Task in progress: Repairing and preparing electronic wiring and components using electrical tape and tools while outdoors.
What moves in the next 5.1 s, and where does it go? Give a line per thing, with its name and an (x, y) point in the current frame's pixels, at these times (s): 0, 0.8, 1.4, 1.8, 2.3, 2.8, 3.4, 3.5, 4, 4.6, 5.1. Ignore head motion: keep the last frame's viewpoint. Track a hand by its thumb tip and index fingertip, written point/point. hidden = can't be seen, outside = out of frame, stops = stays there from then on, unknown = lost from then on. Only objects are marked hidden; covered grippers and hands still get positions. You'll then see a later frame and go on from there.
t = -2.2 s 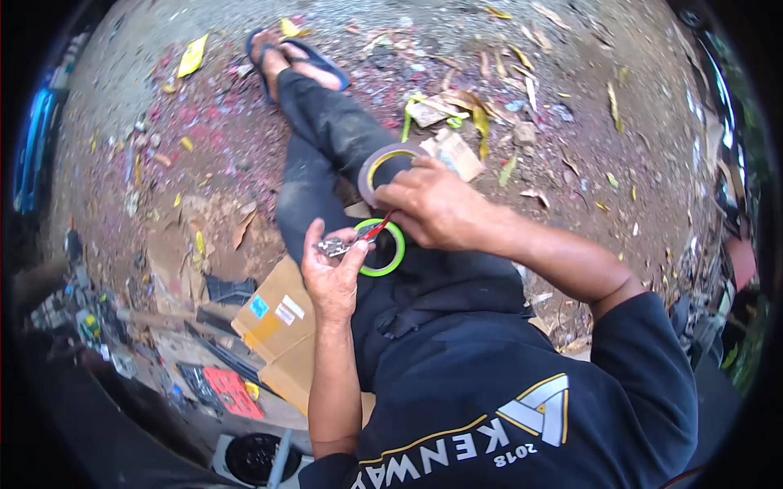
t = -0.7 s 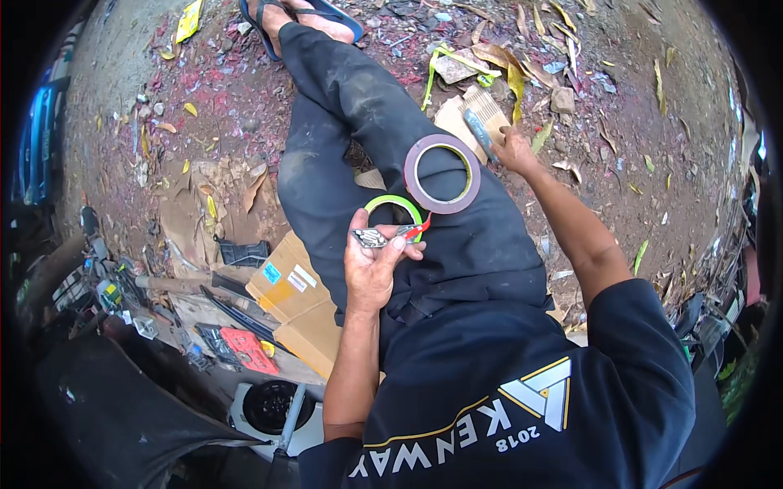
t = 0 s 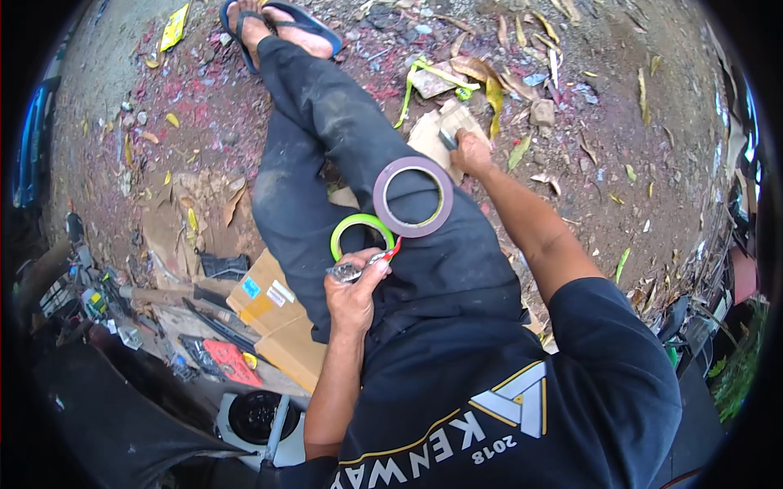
chrome three-diamond car emblem: (351, 270) (366, 269) (367, 264) (369, 264) (368, 264) (363, 282) (371, 287) (372, 287) (365, 287) (371, 289) (376, 292)
gray utility knife: (449, 142) (460, 236) (429, 241) (416, 280) (388, 339) (414, 326) (406, 331) (408, 330) stops
left hand: (379, 263)/(368, 267) (392, 262)/(388, 262) (391, 259)/(389, 257) (394, 259)/(389, 258) (393, 259)/(389, 262) (389, 270)/(388, 269) (395, 273)/(386, 280) (395, 274)/(386, 280) (388, 273)/(384, 281) (370, 276)/(366, 270) (378, 283)/(372, 279)
right hand: (453, 151)/(459, 139) (488, 181)/(456, 176) (450, 200)/(446, 165) (475, 198)/(447, 182) (474, 232)/(451, 237) (429, 284)/(420, 266) (422, 287)/(406, 257) (421, 285)/(407, 258) (422, 278)/(404, 256) (415, 292)/(394, 255) (416, 290)/(396, 253)

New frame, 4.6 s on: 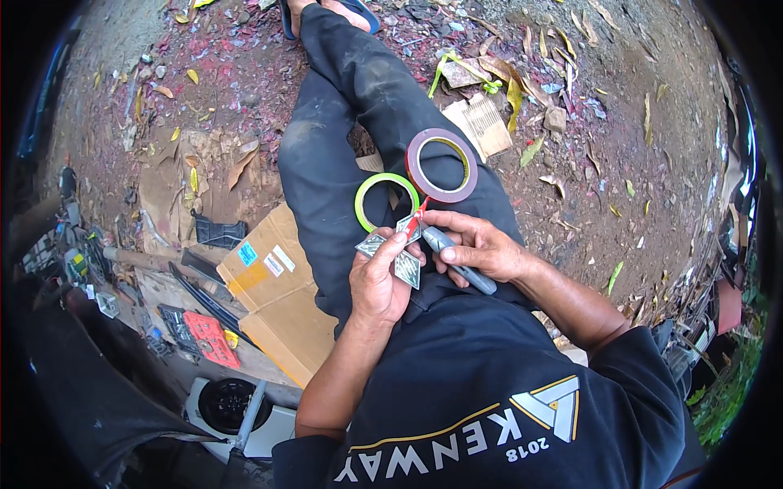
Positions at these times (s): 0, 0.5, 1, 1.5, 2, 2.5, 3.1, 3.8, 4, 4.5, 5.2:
chrome three-diamond car emblem: (394, 248) (400, 251) (404, 253) (405, 259) (409, 256) (404, 264) (399, 260) (377, 259) (377, 259) (375, 261) (358, 272)
gray utility knife: (459, 259) (458, 260) (456, 260) (461, 259) (459, 260) (457, 260) (483, 263) (467, 259) (467, 259) (465, 259) (463, 229)
left hand: (395, 234)/(392, 228) (403, 242)/(398, 237) (409, 245)/(401, 241) (422, 251)/(418, 253) (413, 247)/(407, 248) (416, 262)/(411, 266) (406, 258)/(391, 247) (402, 254)/(386, 242) (403, 255)/(387, 243) (403, 258)/(385, 245) (386, 259)/(373, 260)
right hand: (442, 253)/(419, 219) (442, 251)/(422, 217) (445, 250)/(423, 218) (453, 242)/(427, 216) (452, 241)/(427, 216) (447, 234)/(428, 210) (477, 234)/(440, 227) (448, 268)/(419, 226) (448, 268)/(421, 226) (450, 268)/(420, 232) (448, 235)/(430, 196)

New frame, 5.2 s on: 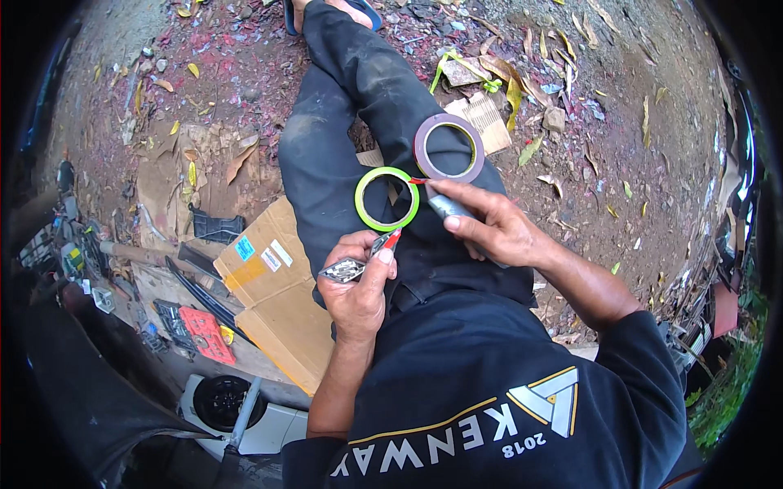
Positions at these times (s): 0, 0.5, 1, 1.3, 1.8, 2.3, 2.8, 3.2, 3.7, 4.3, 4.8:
chrome three-diamond car emblem: (357, 265) (367, 231) (364, 225) (364, 214) (342, 204) (339, 169) (303, 176) (277, 176) (296, 154) (287, 162) (320, 139)
red double-sided tape roll: (449, 149) (449, 149) (449, 149) (449, 149) (446, 143) (424, 121) (378, 74) (339, 82) (357, 103) (369, 122) (404, 129)
gray utility knife: (462, 224) (469, 250) (471, 243) (463, 264) (480, 243) stops
left hand: (385, 252)/(372, 253) (372, 250)/(350, 202) (370, 229)/(355, 208) (363, 224)/(351, 194) (350, 207)/(327, 185) (337, 169)/(308, 145) (290, 171)/(286, 161) (268, 134)/(267, 138) (317, 124)/(292, 109) (300, 132)/(271, 110) (323, 146)/(305, 121)
right hand: (448, 229)/(429, 191) (463, 262)/(452, 223) (456, 261)/(445, 222) (468, 277)/(456, 245) (455, 199)/(455, 165) (428, 130)/(418, 128) (385, 90)/(375, 81) (361, 111)/(341, 98) (374, 146)/(361, 115) (373, 131)/(364, 123) (405, 135)/(400, 130)

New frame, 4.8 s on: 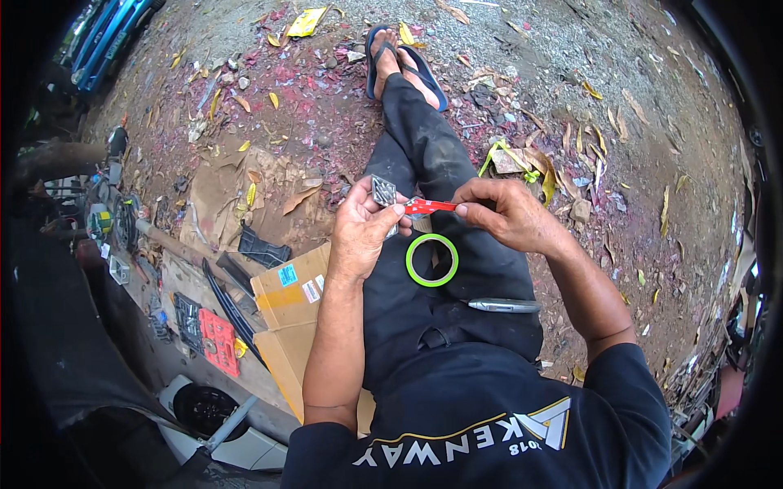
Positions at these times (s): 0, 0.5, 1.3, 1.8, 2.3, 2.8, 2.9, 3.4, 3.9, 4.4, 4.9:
red double-sided tape roll: (460, 205) (456, 208) (455, 208) (455, 209) (454, 209) (455, 213) (456, 213) (454, 213) (444, 208) hidden hidden
left hand: (397, 205)/(384, 182) (403, 213)/(398, 188) (405, 209)/(397, 187) (405, 208)/(395, 184) (406, 207)/(398, 191) (421, 216)/(395, 183) (422, 216)/(396, 184) (420, 214)/(392, 182) (415, 209)/(387, 181) (427, 210)/(405, 190) (426, 206)/(397, 179)
right hand: (461, 210)/(458, 205) (456, 209)/(455, 206) (456, 210)/(455, 205) (457, 212)/(454, 208) (456, 213)/(453, 208) (458, 217)/(455, 212) (458, 217)/(455, 212) (456, 218)/(454, 212) (448, 213)/(450, 206) stops

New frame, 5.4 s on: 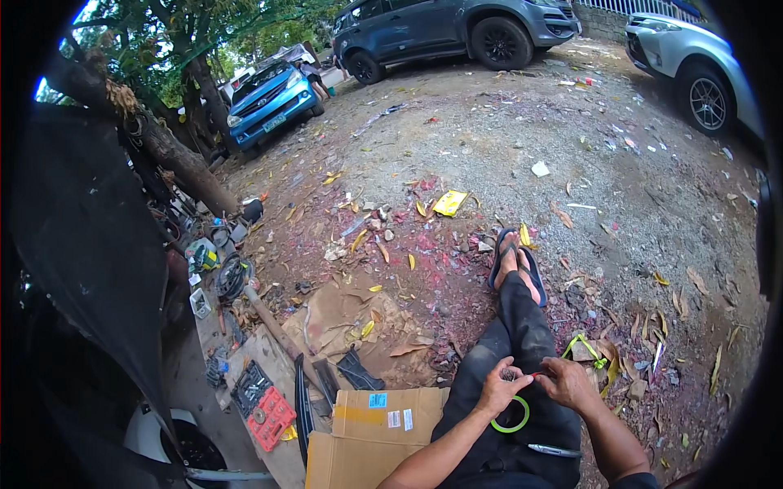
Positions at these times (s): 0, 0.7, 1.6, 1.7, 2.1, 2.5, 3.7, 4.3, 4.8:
chrome three-diamond car emblem: (511, 374) (510, 387) (519, 381) (518, 380) (528, 377) (532, 370) (509, 386) (501, 395) (501, 402)
gray utility knife: (554, 451) (554, 451) (545, 451) (544, 451) (545, 447) (592, 422) (568, 405) (550, 408) (541, 418)
left hand: (527, 375)/(512, 356) (521, 388)/(517, 385) (534, 387)/(528, 380) (533, 385)/(526, 376) (531, 381)/(526, 365) (543, 376)/(530, 361) (516, 386)/(514, 372) (516, 396)/(509, 381) (518, 399)/(516, 397)
right hand: (537, 378)/(545, 368) (544, 391)/(545, 372) (545, 460)/(558, 439) (545, 460)/(557, 439) (548, 456)/(556, 435) (587, 413)/(583, 415) (579, 388)/(568, 392) (545, 405)/(542, 396) (530, 416)/(530, 400)

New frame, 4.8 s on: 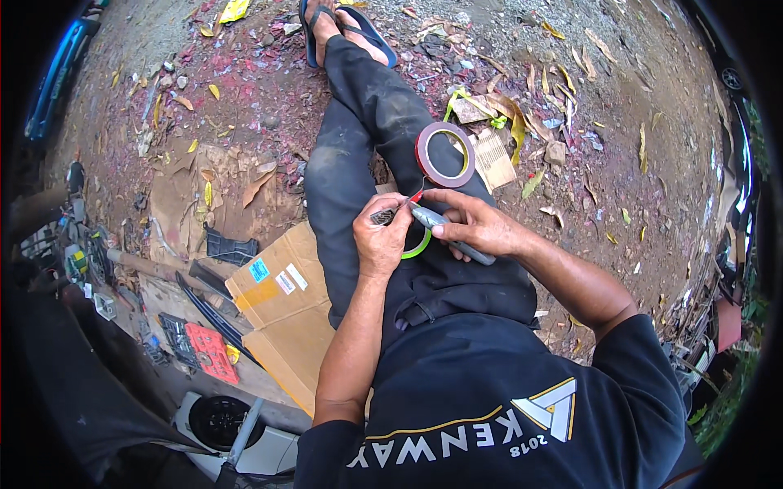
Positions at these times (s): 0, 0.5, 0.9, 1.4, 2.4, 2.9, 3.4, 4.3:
chrome three-diamond car emblem: (385, 216) (386, 220) (389, 222) (386, 220) (395, 203) (392, 204) (392, 200) (378, 200)
gray utility knife: (451, 235) (452, 236) (451, 231) (454, 233) (444, 209) (433, 204) (432, 205) (424, 215)
left hand: (407, 204)/(403, 202) (408, 209)/(404, 207) (408, 211)/(403, 210) (406, 210)/(402, 211) (394, 211)/(371, 177) (398, 216)/(387, 197) (399, 212)/(382, 185) (385, 218)/(382, 213)
right hand: (434, 230)/(425, 200) (435, 229)/(423, 197) (432, 222)/(423, 197) (435, 223)/(421, 199) (416, 214)/(415, 195) (407, 211)/(408, 185) (401, 197)/(406, 181) (398, 204)/(396, 187)

